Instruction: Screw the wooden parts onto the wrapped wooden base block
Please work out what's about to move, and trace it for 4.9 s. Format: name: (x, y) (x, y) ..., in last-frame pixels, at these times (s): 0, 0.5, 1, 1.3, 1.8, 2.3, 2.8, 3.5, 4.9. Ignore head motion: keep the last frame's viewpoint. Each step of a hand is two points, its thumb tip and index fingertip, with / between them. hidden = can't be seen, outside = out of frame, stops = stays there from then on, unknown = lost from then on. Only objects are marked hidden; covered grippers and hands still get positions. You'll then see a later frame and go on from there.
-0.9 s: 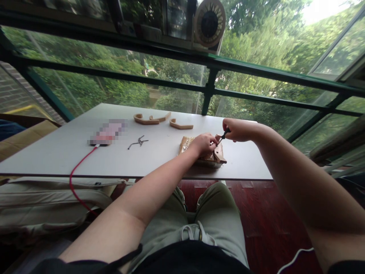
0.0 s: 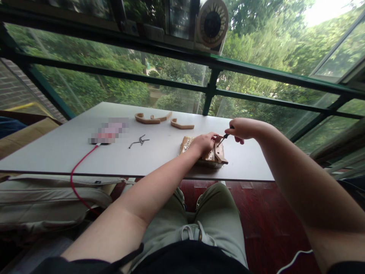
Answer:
right hand: (225, 133)/(234, 138) (225, 134)/(233, 138) (229, 136)/(227, 131) (230, 135)/(229, 133) (225, 136)/(236, 141) (224, 134)/(226, 132) (230, 136)/(227, 127) (225, 130)/(233, 133) (221, 128)/(225, 129)

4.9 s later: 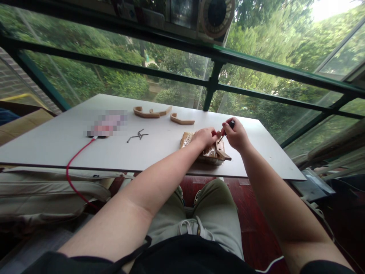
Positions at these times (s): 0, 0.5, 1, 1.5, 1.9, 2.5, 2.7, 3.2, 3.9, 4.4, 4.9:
right hand: (223, 124)/(227, 125) (228, 129)/(228, 126) (223, 126)/(227, 127) (226, 127)/(232, 132) (228, 128)/(232, 133) (227, 128)/(232, 133) (226, 128)/(232, 133) (227, 128)/(231, 133) (230, 130)/(232, 128) (227, 129)/(233, 133) (227, 129)/(231, 136)

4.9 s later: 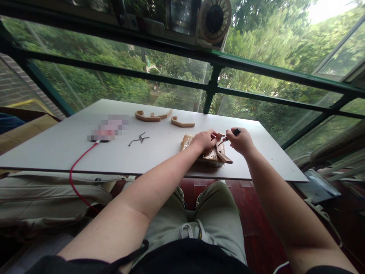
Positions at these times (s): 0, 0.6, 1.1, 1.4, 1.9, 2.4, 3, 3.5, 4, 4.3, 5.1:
left hand: (222, 138)/(217, 137) (222, 138)/(218, 137) (221, 139)/(217, 137) (221, 139)/(217, 137) (221, 139)/(217, 137) (221, 139)/(219, 136) (220, 139)/(219, 136) (220, 139)/(219, 136) (220, 139)/(219, 132) (219, 143)/(222, 139) (221, 149)/(223, 144)
right hand: (227, 132)/(231, 138) (227, 132)/(233, 126) (231, 137)/(230, 128) (232, 135)/(228, 132) (228, 132)/(230, 132) (228, 130)/(238, 140) (227, 130)/(239, 141) (225, 136)/(234, 136) (227, 135)/(233, 134) stops

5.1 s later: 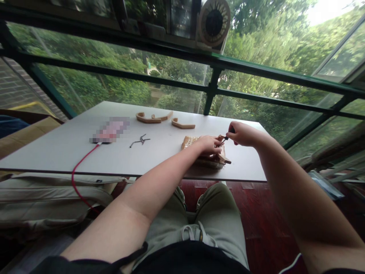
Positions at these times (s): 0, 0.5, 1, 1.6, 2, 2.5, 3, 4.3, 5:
left hand: (222, 151)/(224, 145) (222, 151)/(224, 145) (218, 148)/(221, 144) (216, 147)/(221, 145) (217, 144)/(222, 145) stops
right hand: (229, 135)/(231, 135) (232, 136)/(230, 131) (233, 134)/(233, 133) (230, 136)/(239, 137) (223, 134)/(234, 137) (225, 134)/(224, 127) (230, 132)/(231, 133) (227, 127)/(237, 136) (232, 137)/(229, 134)

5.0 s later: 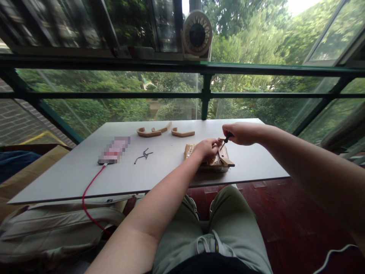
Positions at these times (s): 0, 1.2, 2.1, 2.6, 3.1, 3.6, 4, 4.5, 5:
right hand: (231, 139)/(227, 136) (229, 140)/(226, 137) (225, 142)/(227, 140) (229, 139)/(226, 138) (221, 139)/(235, 142) (224, 141)/(230, 137) (220, 138)/(226, 139) (224, 140)/(228, 140) (221, 138)/(235, 143)

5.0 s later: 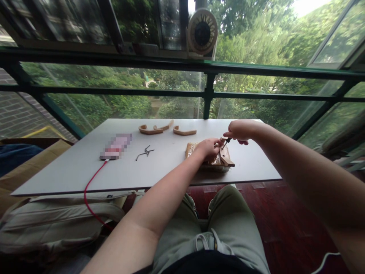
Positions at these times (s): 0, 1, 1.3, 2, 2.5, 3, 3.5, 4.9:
right hand: (223, 138)/(238, 143) (224, 136)/(234, 139) (228, 136)/(227, 132) (226, 135)/(227, 136) (224, 132)/(232, 136) (228, 130)/(234, 137) (227, 132)/(234, 138) (230, 133)/(232, 133)

